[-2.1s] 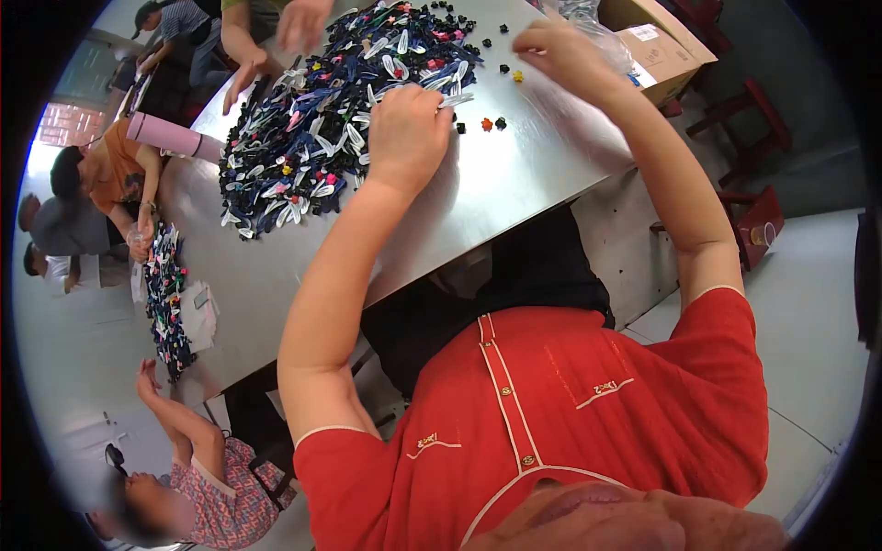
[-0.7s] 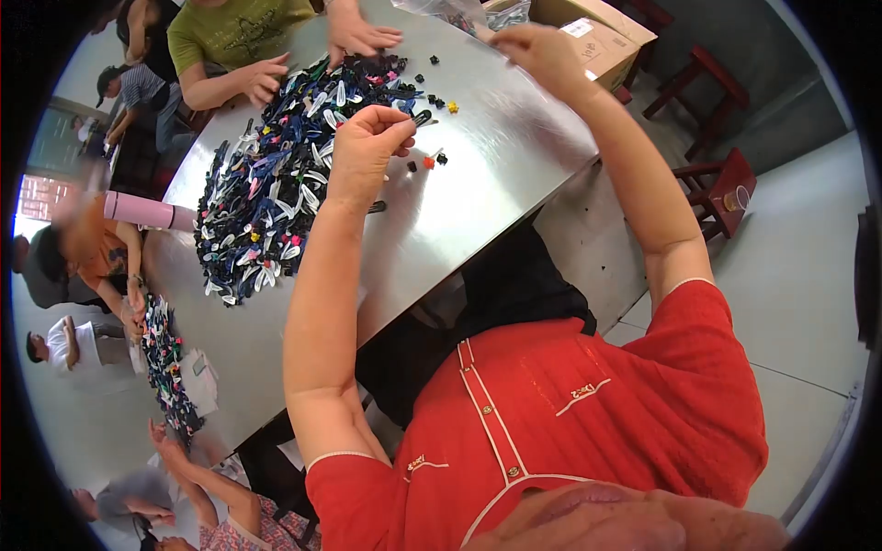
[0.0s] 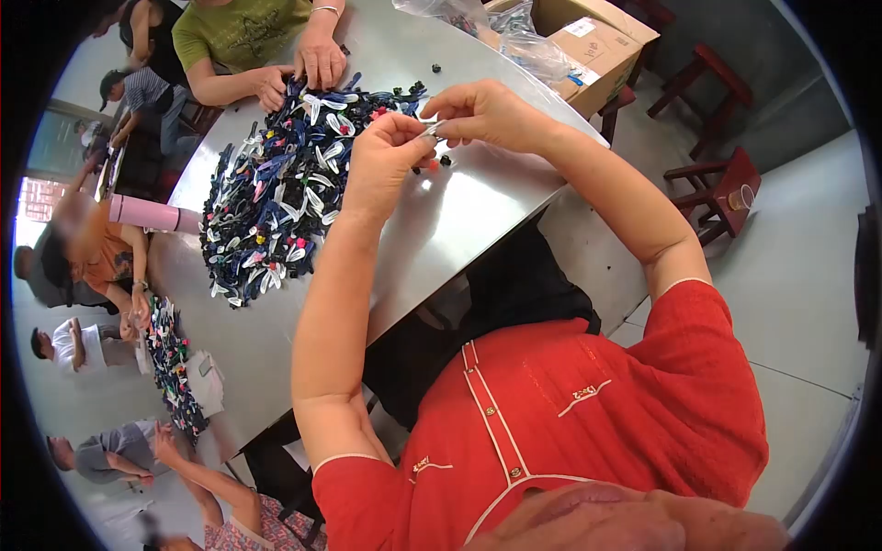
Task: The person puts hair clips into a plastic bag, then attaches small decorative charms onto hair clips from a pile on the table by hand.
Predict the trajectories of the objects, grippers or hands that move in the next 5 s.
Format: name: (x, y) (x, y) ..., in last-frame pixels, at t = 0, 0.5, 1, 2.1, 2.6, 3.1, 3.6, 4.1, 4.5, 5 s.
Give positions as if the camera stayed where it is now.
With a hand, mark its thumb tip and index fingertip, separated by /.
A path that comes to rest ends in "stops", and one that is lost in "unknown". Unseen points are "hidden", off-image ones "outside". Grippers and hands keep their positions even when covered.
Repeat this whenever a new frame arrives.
gray snap hair clip: (431, 128) (512, 32) hidden hidden hidden hidden hidden hidden hidden hidden
gray snap hair clip: hidden hidden hidden hidden hidden hidden (425, 130) (439, 122) (524, 38) hidden
left hand: (433, 137)/(427, 131) (399, 151)/(391, 137) (372, 248)/(324, 204) (388, 168)/(383, 142) (411, 178)/(378, 133) (412, 204)/(374, 164) (390, 205)/(345, 157) (419, 130)/(402, 98) (424, 126)/(404, 89) (400, 193)/(377, 152)
right hand: (440, 129)/(430, 122) (519, 33)/(517, 24) (516, 38)/(517, 35) (384, 112)/(380, 76) (395, 125)/(377, 103) (384, 123)/(378, 82) (427, 99)/(413, 86) (454, 120)/(440, 110) (533, 35)/(531, 29) (443, 97)/(438, 93)

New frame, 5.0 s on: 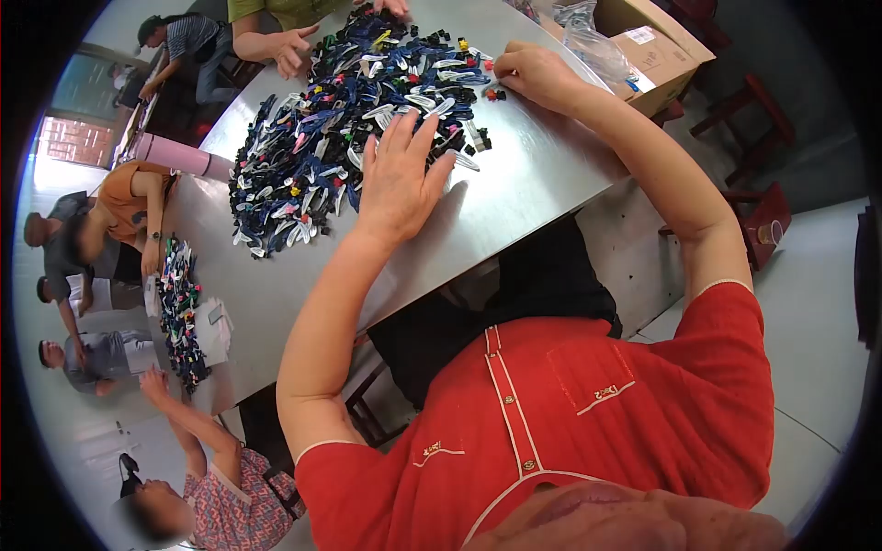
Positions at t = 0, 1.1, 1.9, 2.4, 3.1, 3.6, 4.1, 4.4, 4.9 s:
gray snap hair clip: hidden hidden hidden hidden hidden (409, 117) (447, 98) (482, 118) (591, 35)
left hand: (451, 163)/(433, 118) (420, 117)/(419, 118) (419, 104)/(418, 105) (445, 108)/(446, 105) (410, 142)/(409, 137) (404, 123)/(406, 117) (442, 100)/(441, 86) (422, 118)/(426, 111) (425, 118)/(424, 114)
right hand: (504, 77)/(499, 72) (490, 66)/(484, 55) (583, 32)/(588, 28) (471, 93)/(466, 87) (482, 83)/(479, 80) (595, 31)/(596, 28) (460, 98)/(453, 91) (501, 114)/(498, 107) (596, 35)/(595, 30)

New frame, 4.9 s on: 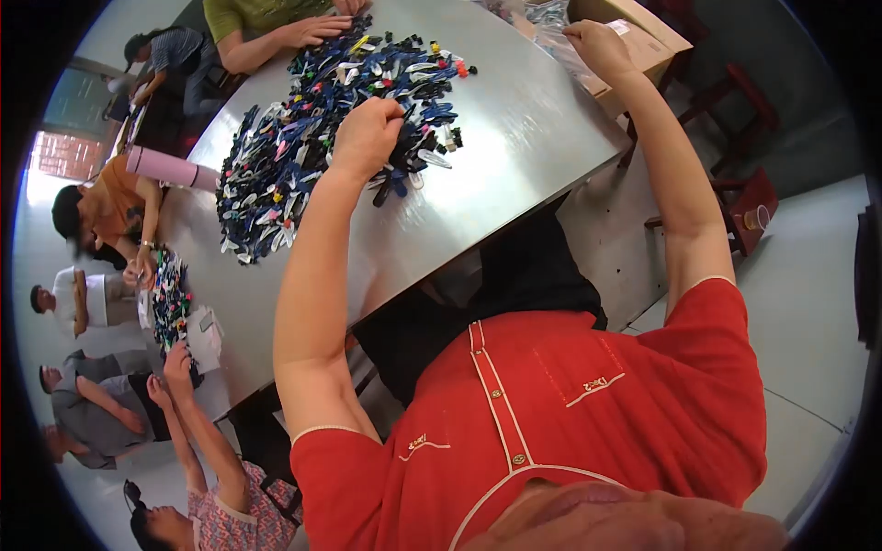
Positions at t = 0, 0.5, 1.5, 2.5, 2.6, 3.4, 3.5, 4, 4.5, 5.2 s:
gray snap hair clip: (404, 114) (421, 109) (558, 27) hidden hidden hidden hidden hidden hidden hidden
left hand: (399, 120)/(398, 117) (421, 121)/(417, 115) (435, 114)/(437, 93) (419, 102)/(418, 92) (425, 82)/(424, 74) (406, 93)/(407, 94) (409, 101)/(410, 101) (415, 110)/(413, 109) (413, 98)/(412, 98) (449, 119)/(444, 104)
right hand: (567, 30)/(566, 25) (428, 112)/(416, 98) (564, 30)/(564, 23) (459, 55)/(463, 53) (466, 51)/(468, 48) (520, 33)/(517, 29) (465, 54)/(460, 49) (468, 65)/(468, 57) (478, 60)/(472, 50) (488, 89)/(484, 84)

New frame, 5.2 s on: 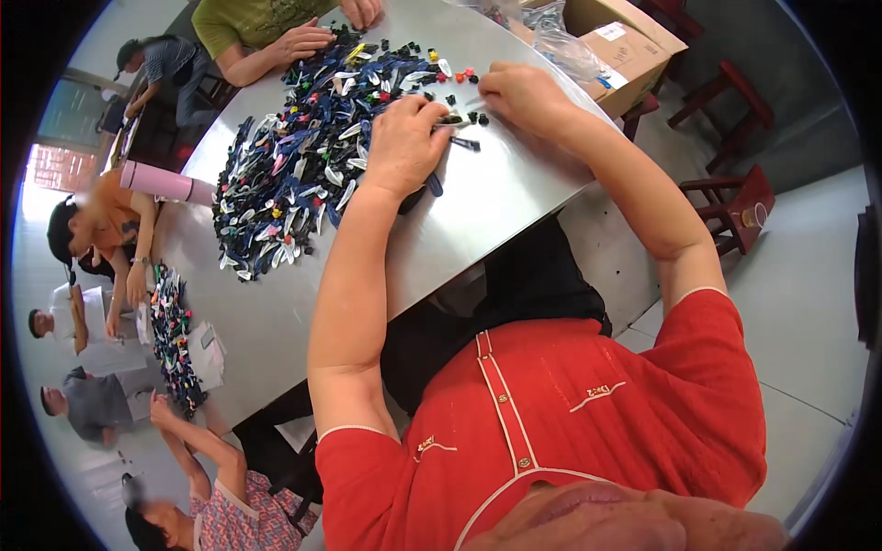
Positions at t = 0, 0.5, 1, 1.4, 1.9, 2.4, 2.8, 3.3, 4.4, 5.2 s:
gray snap hair clip: hidden hidden hidden hidden (411, 118) (437, 109) (549, 32) hidden hidden hidden
gray snap hair clip: hidden hidden hidden hidden hidden hidden (431, 105) (415, 115) (429, 94) (559, 20)
left hand: (450, 130)/(444, 115) (410, 172)/(419, 140) (410, 162)/(407, 130) (393, 137)/(399, 120) (409, 127)/(404, 124) (427, 113)/(423, 113) (418, 115)/(415, 116) (414, 128)/(415, 112) (425, 99)/(425, 101) (420, 129)/(417, 114)
right hand: (488, 99)/(484, 93) (478, 53)/(481, 50) (450, 58)/(451, 52) (547, 31)/(546, 26) (462, 111)/(462, 95) (449, 111)/(440, 98) (553, 31)/(553, 27) (474, 95)/(467, 87) (438, 97)/(432, 88) (566, 23)/(568, 21)

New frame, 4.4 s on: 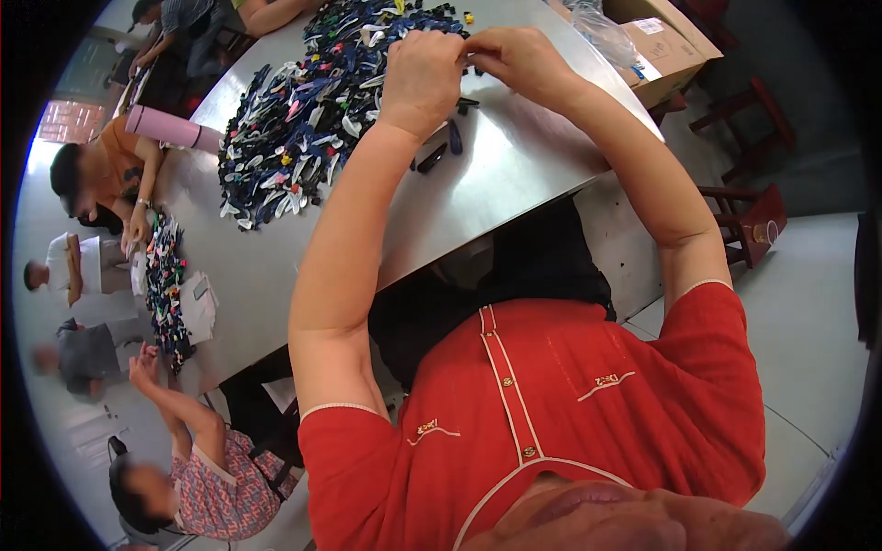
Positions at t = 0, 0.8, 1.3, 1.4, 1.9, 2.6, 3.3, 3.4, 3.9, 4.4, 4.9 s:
gray snap hair clip: (464, 52) (605, 3) hidden hidden hidden hidden hidden hidden hidden hidden hidden
left hand: (459, 57)/(459, 58) (451, 86)/(450, 70) (443, 82)/(436, 79) (441, 77)/(434, 76) (452, 79)/(425, 85) (459, 103)/(444, 70) (438, 83)/(435, 65) (429, 96)/(430, 78) (422, 135)/(411, 95) (420, 141)/(405, 91) (412, 127)/(380, 87)
right hand: (473, 57)/(467, 47) (612, 7)/(614, 5) (580, 20)/(582, 14) (532, 30)/(530, 21) (499, 51)/(493, 45) (611, 4)/(613, 1) (498, 76)/(499, 31) (499, 71)/(504, 26) (488, 61)/(491, 20) (425, 18)/(433, 3) (424, 66)/(414, 51)

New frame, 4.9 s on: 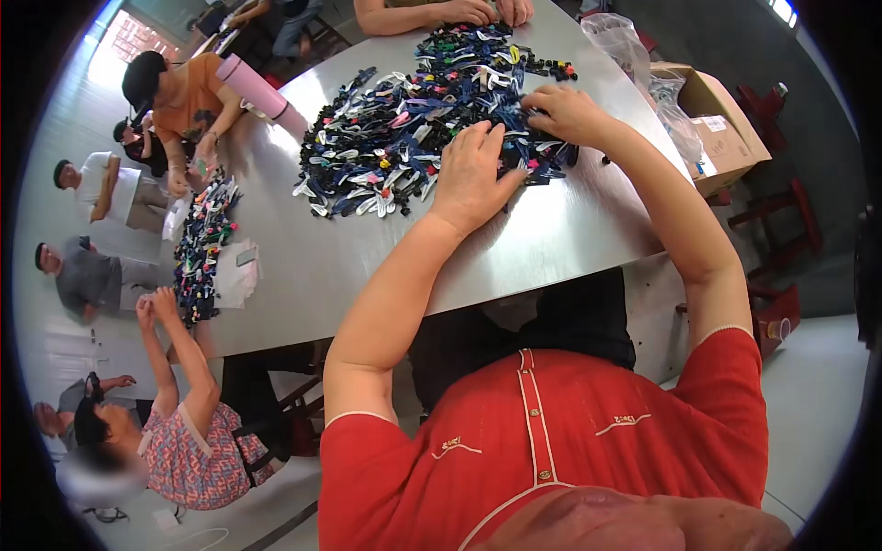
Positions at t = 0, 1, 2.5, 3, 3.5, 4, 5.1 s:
gray-brown snap hair clips: hidden hidden hidden (545, 145) (540, 140) (561, 134) hidden
left hand: (517, 173)/(499, 128) (532, 90)/(529, 87) (483, 110)/(482, 99) (538, 159)/(542, 136) (518, 151)/(527, 142) (537, 138)/(544, 135) (468, 107)/(460, 100)
right hand: (533, 121)/(525, 104) (561, 91)/(556, 85) (574, 84)/(569, 80) (670, 110)/(675, 103) (582, 169)/(586, 161) (580, 139)/(577, 134) (623, 148)/(623, 142)

